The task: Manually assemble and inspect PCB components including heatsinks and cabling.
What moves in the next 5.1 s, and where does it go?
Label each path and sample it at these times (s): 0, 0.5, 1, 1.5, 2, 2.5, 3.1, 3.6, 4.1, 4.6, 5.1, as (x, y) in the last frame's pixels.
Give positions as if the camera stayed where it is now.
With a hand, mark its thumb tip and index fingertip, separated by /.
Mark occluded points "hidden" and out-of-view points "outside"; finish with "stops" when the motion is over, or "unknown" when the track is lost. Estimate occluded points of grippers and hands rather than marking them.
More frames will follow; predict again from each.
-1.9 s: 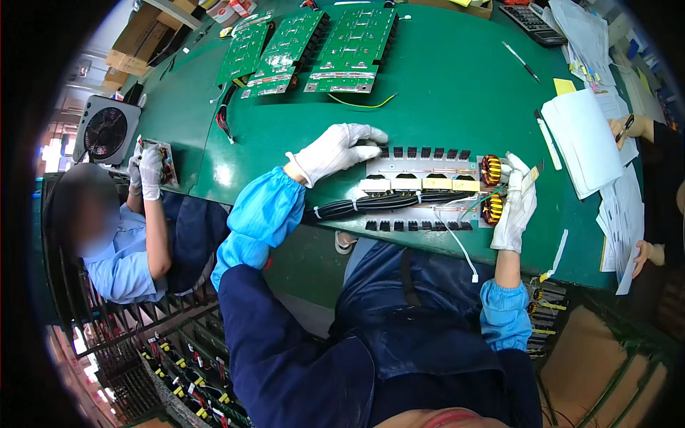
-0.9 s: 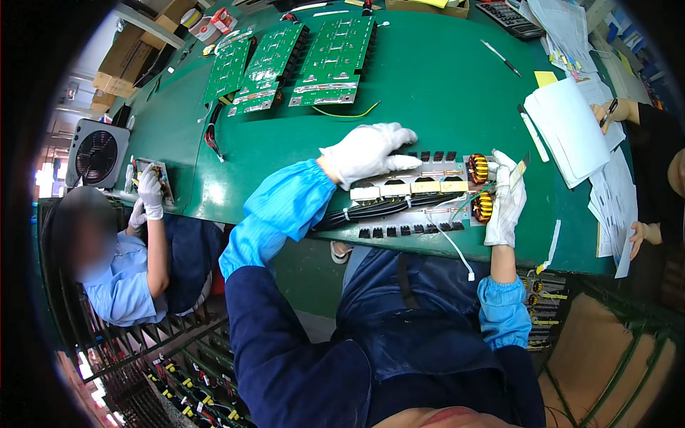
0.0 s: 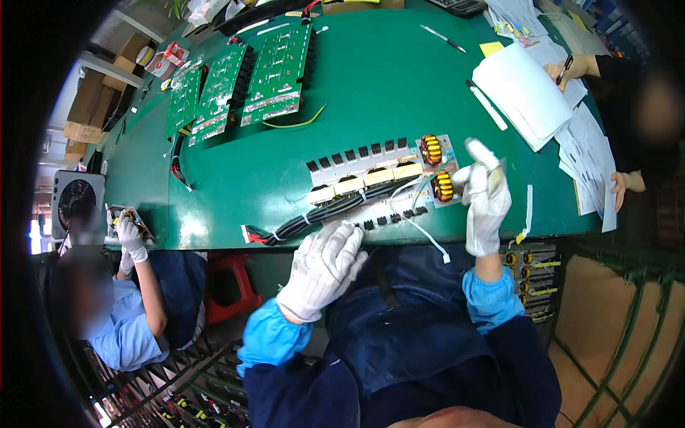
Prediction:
circuit board with two yellow coils and cable bundle: (382, 184) (373, 189) (373, 189) (373, 189) (364, 196) (379, 186) (381, 174) (377, 216) (363, 208) (372, 192) (365, 190)
small blade with tape-wrapped handle: (484, 156) (457, 255) (245, 218) (238, 279) (341, 203) (355, 184) hidden hidden (443, 181) (420, 179) (399, 178)
left hand: (359, 258)/(360, 231) (385, 284)/(393, 273) (366, 295)/(368, 284) (366, 296)/(368, 282) (374, 292)/(378, 281) (378, 308)/(379, 292) (397, 292)/(347, 229) (322, 231)/(328, 212) (300, 198)/(313, 190) (306, 181)/(302, 184) (289, 196)/(273, 176)
right hand: (479, 166)/(472, 145) (453, 253)/(451, 236) (268, 218)/(263, 206) (253, 272)/(246, 261) (353, 199)/(342, 177) (372, 188)/(369, 170) (401, 132)/(427, 144) (424, 177)/(431, 189) (419, 174)/(415, 202) (424, 154)/(416, 136) (396, 171)/(403, 161)

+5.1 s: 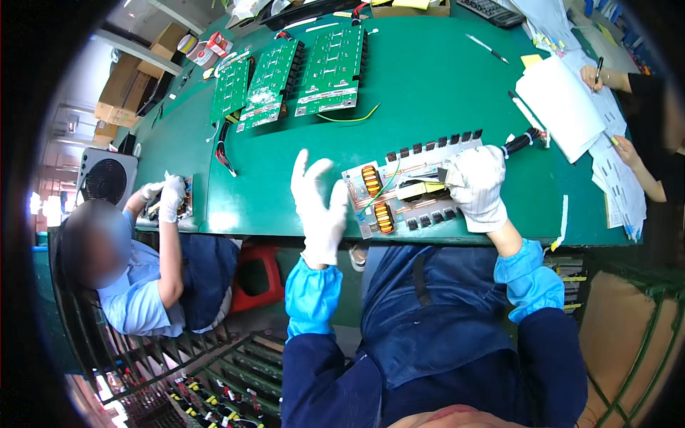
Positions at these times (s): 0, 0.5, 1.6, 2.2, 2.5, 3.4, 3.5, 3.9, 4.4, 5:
small blade with tape-wrapped handle: (449, 177) (430, 162) (442, 153) (342, 203) (339, 214) (342, 215) (342, 215) (369, 181) (377, 189) (363, 217)
left hand: (342, 184)/(328, 163) (360, 176)/(366, 169) (314, 218)/(332, 216) (320, 218)/(338, 222) (321, 220)/(333, 221) (321, 216)/(335, 227) (323, 216)/(333, 226) (334, 218)/(345, 228) (364, 222)/(363, 222) (361, 220)/(360, 226)
right hand: (448, 169)/(454, 160) (438, 164)/(443, 158) (447, 152)/(437, 125) (351, 217)/(345, 200) (360, 224)/(343, 214) (356, 226)/(341, 217) (357, 225)/(342, 216) (356, 206)/(351, 190) (369, 226)/(354, 206) (375, 228)/(371, 222)

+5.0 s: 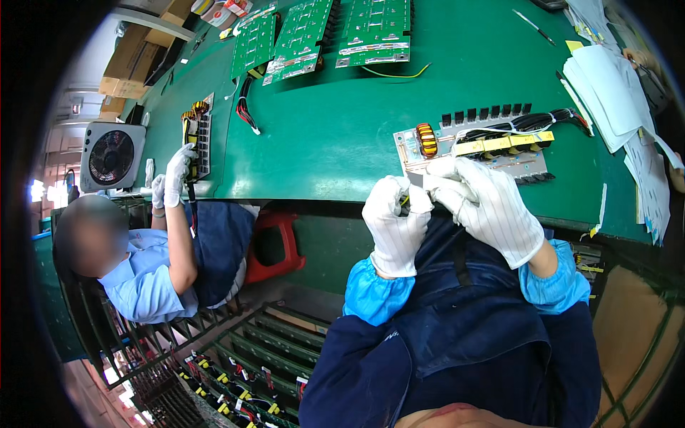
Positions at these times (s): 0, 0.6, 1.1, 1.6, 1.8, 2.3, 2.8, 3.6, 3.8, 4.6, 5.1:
small blade with tape-wrapped handle: (428, 182) (432, 180) (431, 173) (502, 169) (505, 151) (535, 151) (566, 154) (585, 171) (582, 187) (575, 142) (573, 141)
left hand: (416, 186)/(414, 193) (418, 195)/(414, 201) (416, 190)/(414, 192) (428, 240)/(430, 237) (386, 224)/(389, 227) (332, 221)/(337, 210) (364, 165)/(371, 145) (389, 198)/(389, 179) (434, 211)/(434, 197) (439, 215)/(409, 178) (445, 209)/(414, 167)
right hand: (442, 195)/(436, 189) (442, 199)/(439, 191) (443, 195)/(434, 181) (475, 183)/(471, 168) (487, 163)/(486, 148) (518, 157)/(512, 147) (551, 155)/(545, 145) (572, 169)/(565, 159) (565, 179)/(564, 162) (565, 136)/(549, 135) (564, 138)/(550, 137)

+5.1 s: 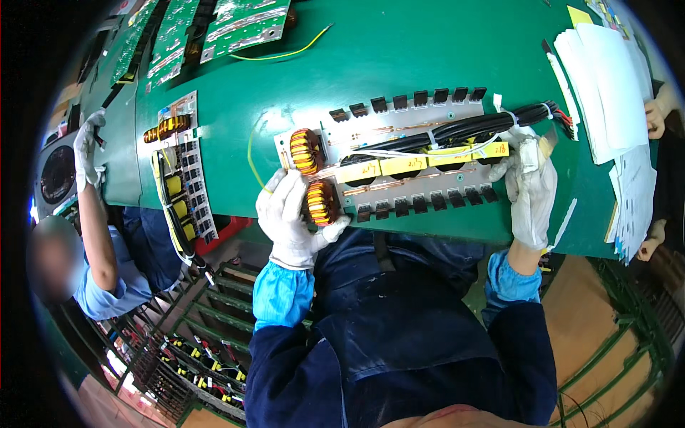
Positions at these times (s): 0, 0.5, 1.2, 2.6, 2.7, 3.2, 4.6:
circuit board with two yellow coils and cable bundle: (391, 163) (388, 159) (394, 183) (400, 148) (398, 147) (400, 145) (381, 164)
small blade with tape-wrapped handle: (544, 148) (519, 123) (549, 204) (544, 148) (543, 146) (545, 150) (549, 174)
left hand: (349, 217)/(302, 177) (341, 184)/(307, 168) (350, 199)/(312, 203) (269, 226)/(236, 204) (270, 227)/(237, 208) (286, 237)/(254, 230) (357, 226)/(349, 207)
right hand: (530, 144)/(511, 131) (489, 123)/(485, 131) (510, 196)/(520, 186) (508, 137)/(507, 136) (508, 137)/(508, 136) (511, 137)/(514, 139) (511, 156)/(517, 131)

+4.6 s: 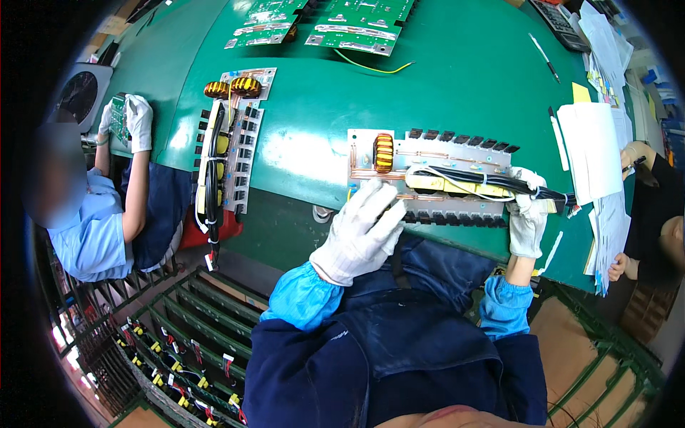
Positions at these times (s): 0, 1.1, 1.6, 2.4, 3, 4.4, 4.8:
circuit board with two yellow coils and cable bundle: (430, 178) (437, 182) (431, 178) (452, 183) (445, 148) (459, 147) (451, 149)
small blade with tape-wrapped handle: (546, 207) (534, 208) (533, 199) (553, 170) hidden (410, 304) (455, 209)
left hand: (394, 229)/(405, 203) (386, 213)/(390, 190) (383, 207)/(395, 183) (406, 184)/(400, 169) (395, 125)/(409, 101) (412, 118)/(429, 95) (404, 119)/(419, 98)
right hand: (519, 191)/(525, 174) (504, 191)/(503, 179) (506, 197)/(495, 186) (534, 165)/(523, 148) (518, 152)/(507, 154) (429, 281)/(433, 250) (449, 209)/(457, 187)

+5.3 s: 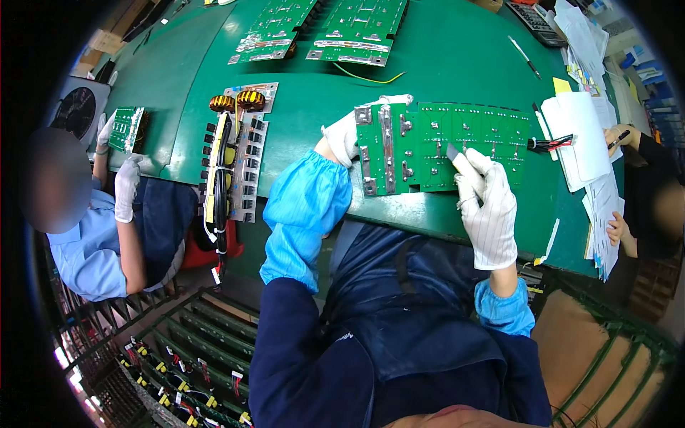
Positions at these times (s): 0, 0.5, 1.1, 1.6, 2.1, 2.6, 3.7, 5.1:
circuit board with two yellow coils and cable bundle: (442, 148) (443, 147) (445, 146) (446, 145) (445, 145) (443, 147) (412, 147) (425, 150)
small blade with tape-wrapped handle: (462, 164) (421, 180) (392, 167) (386, 166) (422, 152) (508, 181) (489, 186) (490, 180)
right hand: (466, 179)/(471, 157) (427, 193)/(424, 173) (399, 180)/(393, 164) (397, 179)/(388, 163) (426, 163)/(426, 145) (501, 194)/(508, 171) (483, 199)/(492, 181) (491, 188)/(496, 173)

